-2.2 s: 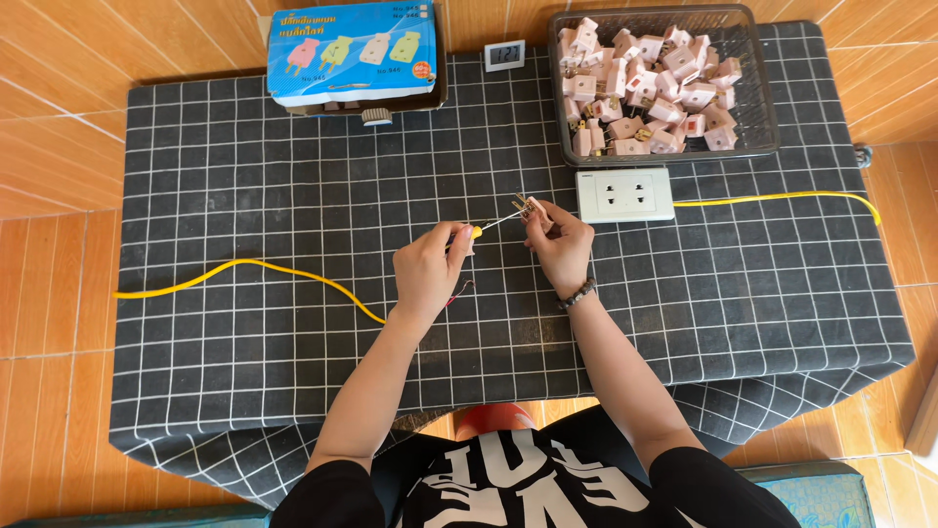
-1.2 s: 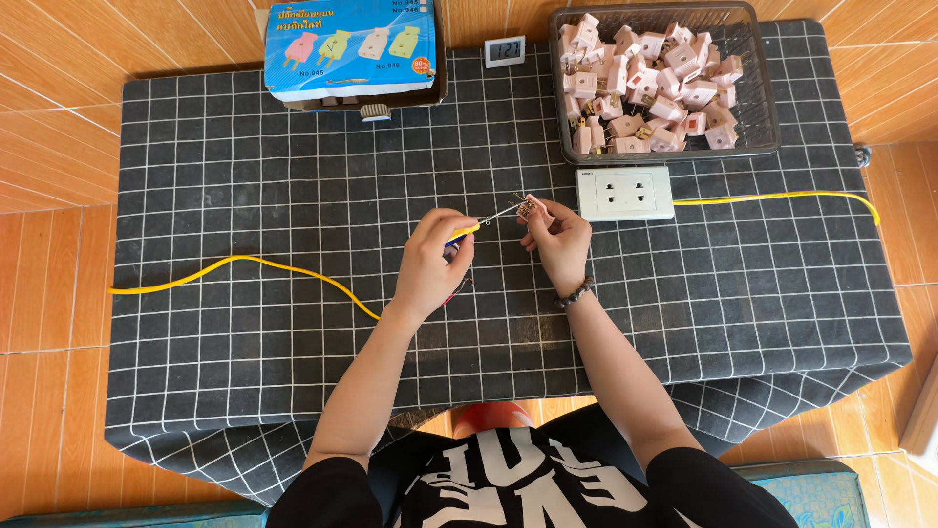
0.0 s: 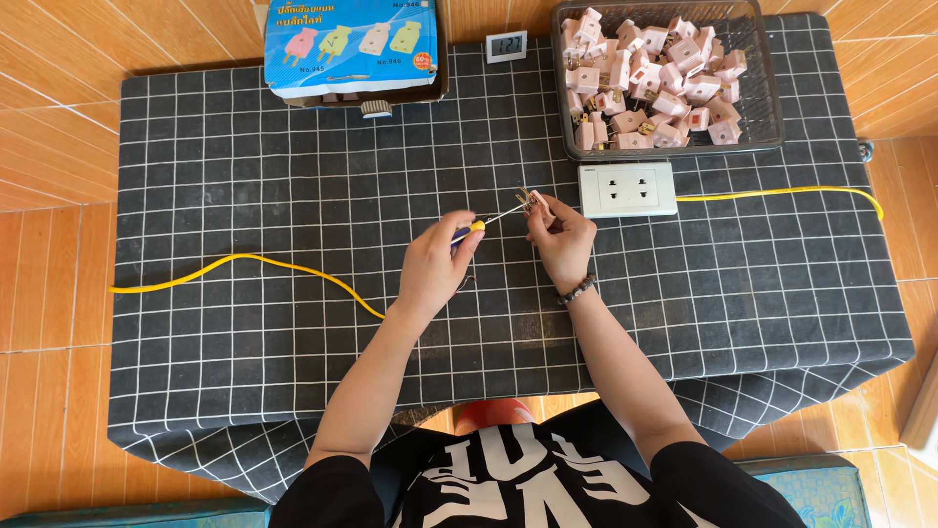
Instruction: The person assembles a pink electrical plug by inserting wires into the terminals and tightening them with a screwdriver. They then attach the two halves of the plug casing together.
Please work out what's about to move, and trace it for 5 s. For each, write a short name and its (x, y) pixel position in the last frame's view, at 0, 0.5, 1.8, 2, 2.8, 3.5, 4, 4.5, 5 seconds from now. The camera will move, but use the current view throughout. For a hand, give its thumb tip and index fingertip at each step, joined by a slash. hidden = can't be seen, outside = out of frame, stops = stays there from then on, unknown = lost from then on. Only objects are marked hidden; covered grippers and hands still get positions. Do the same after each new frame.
yellow-handled screwdriver: (479, 224) (441, 190) (484, 224) (484, 227) (485, 229) (489, 230) (490, 233) (494, 231) (471, 233)
brass plug pin: hidden hidden hidden hidden (525, 199) (530, 195) (522, 202) (524, 203) (489, 234)
left hand: (480, 232)/(475, 216) (433, 201)/(432, 193) (475, 234)/(476, 225) (476, 235)/(477, 227) (477, 237)/(477, 229) (480, 240)/(482, 231) (488, 243)/(481, 237) (486, 239)/(487, 234) (455, 219)/(457, 232)

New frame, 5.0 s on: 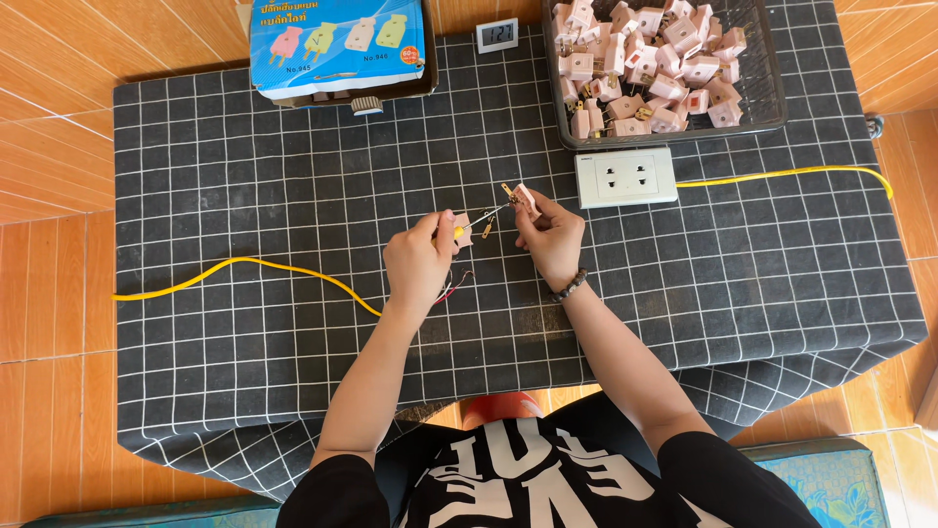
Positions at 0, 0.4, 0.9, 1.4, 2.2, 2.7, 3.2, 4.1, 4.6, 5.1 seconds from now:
yellow-handled screwdriver: (465, 229) (407, 190) (401, 197) stops
pink plug half with terminals: (525, 199) (532, 191) (534, 189) (532, 191) (500, 224) (501, 228) (503, 226) (500, 218) (499, 218) (525, 196)
brass plug pin: (487, 230) (487, 230) (487, 230) (493, 228) (480, 223) (483, 224) (481, 222) (485, 212) (482, 209) (517, 180)
left hand: (449, 215)/(452, 228) (399, 188)/(403, 184) (419, 207)/(420, 201) (482, 234)/(481, 233) (471, 222)/(478, 220) (472, 226)/(479, 224) (466, 224)/(475, 216) (495, 226)/(484, 202) (488, 222)/(477, 196) (432, 208)/(434, 205)
right hand: (520, 206)/(525, 188) (531, 193)/(525, 187) (534, 196)/(527, 191) (529, 196)/(525, 192) (497, 227)/(485, 217) (493, 231)/(485, 223) (496, 221)/(488, 220) (500, 212)/(491, 215) (496, 219)/(487, 215) (539, 189)/(515, 187)

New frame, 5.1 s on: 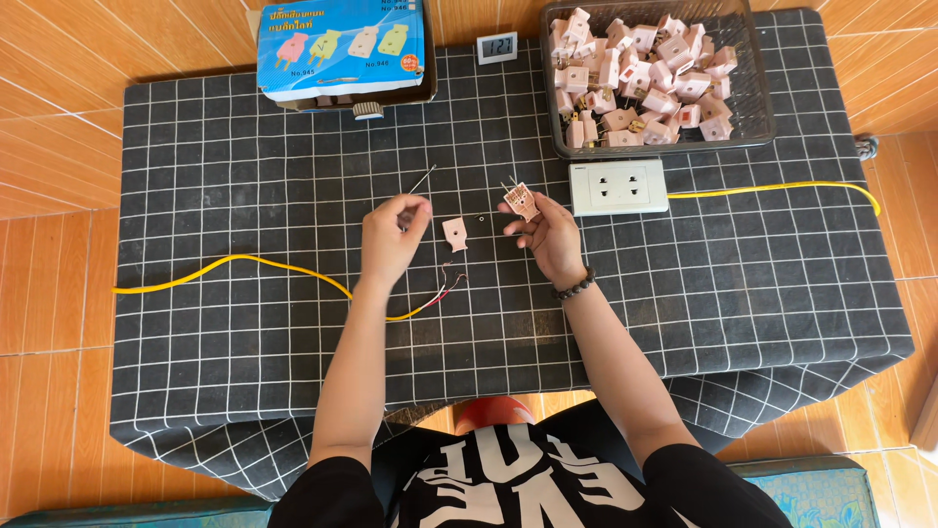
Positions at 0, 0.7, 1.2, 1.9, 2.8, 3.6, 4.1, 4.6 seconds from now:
pink plug half with terminals: (522, 202) (522, 197) (518, 200) (501, 212) (494, 221) stops
yellow cable with stripped wires: (289, 268) (289, 268) (292, 258) (301, 260) stops
left hand: (430, 210)/(432, 208) (448, 302)/(442, 301) (451, 224)/(449, 222) (484, 228)/(483, 223) (484, 234)/(480, 228) (489, 238)/(487, 237) stops
right hand: (536, 196)/(513, 193) (538, 191)/(517, 183) (534, 198)/(513, 181) (514, 219)/(498, 187) (504, 226)/(491, 196) (505, 220)/(494, 204) stops

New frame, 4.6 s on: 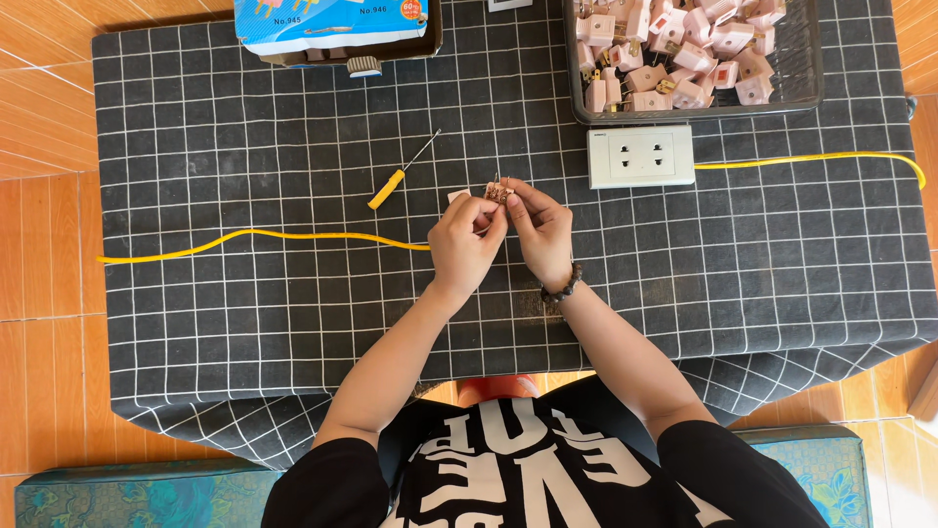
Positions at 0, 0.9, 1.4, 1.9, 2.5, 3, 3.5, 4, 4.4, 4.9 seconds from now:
pink plug half with terminals: (498, 195) (495, 194) (492, 195) (500, 191) (505, 191) (508, 189) (512, 186) (522, 182) (545, 165) (516, 179)
yellow cable with stripped wires: (295, 236) (293, 231) (293, 235) (293, 234) (298, 238) (297, 239) (299, 238) (303, 255) (323, 247) (303, 223)
left hand: (499, 208)/(496, 213) (491, 202)/(488, 205) (493, 208)/(490, 211) (496, 209)/(497, 212) (501, 205)/(497, 206) (499, 204)/(495, 204) (497, 204)/(499, 200) (442, 251)/(446, 248) (508, 269)/(512, 267) (487, 196)/(481, 176)
right hand: (515, 194)/(505, 177) (502, 206)/(509, 173) (499, 202)/(497, 190) (510, 199)/(510, 182) (514, 193)/(520, 179) (517, 191)/(524, 178) (512, 191)/(528, 175) (526, 184)/(544, 173) (548, 168)/(562, 156) (522, 182)/(533, 163)

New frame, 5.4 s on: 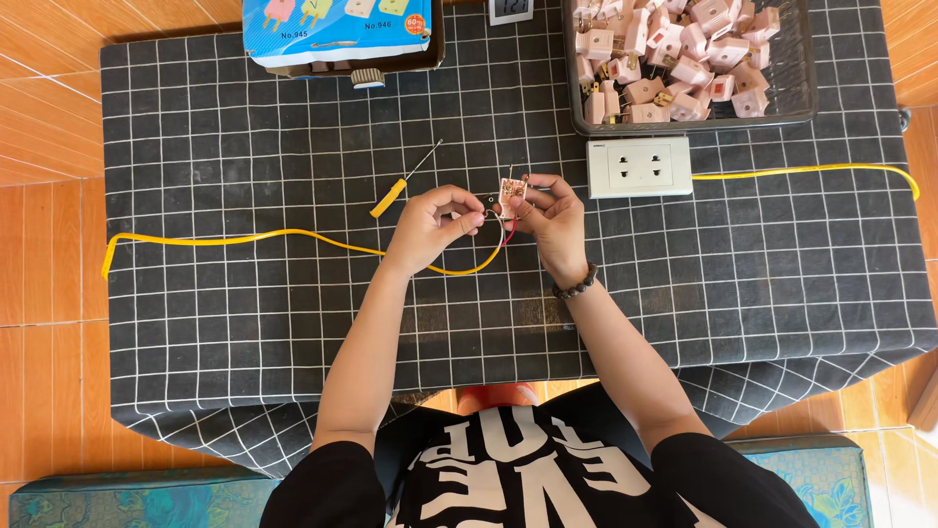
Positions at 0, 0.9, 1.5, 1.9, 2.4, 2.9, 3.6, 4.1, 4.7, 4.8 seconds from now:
pink plug half with terminals: (511, 195) (490, 216) (491, 217) (493, 213) (493, 209) (493, 211) (508, 207) (516, 196) stops
left hand: (481, 218)/(483, 208) (484, 208)/(478, 207) (480, 210)/(476, 207) (481, 211)/(477, 211) (483, 207)/(478, 206) (481, 206)/(464, 203) (494, 215)/(483, 211) (500, 234)/(500, 231) stops
right hand: (514, 196)/(525, 177) (488, 218)/(494, 199) (486, 221)/(496, 202) (487, 218)/(499, 200) (489, 215)/(500, 198) (489, 217)/(498, 196) (506, 203)/(514, 188) (518, 194)/(526, 181) (511, 195)/(523, 177) (509, 196)/(521, 177)

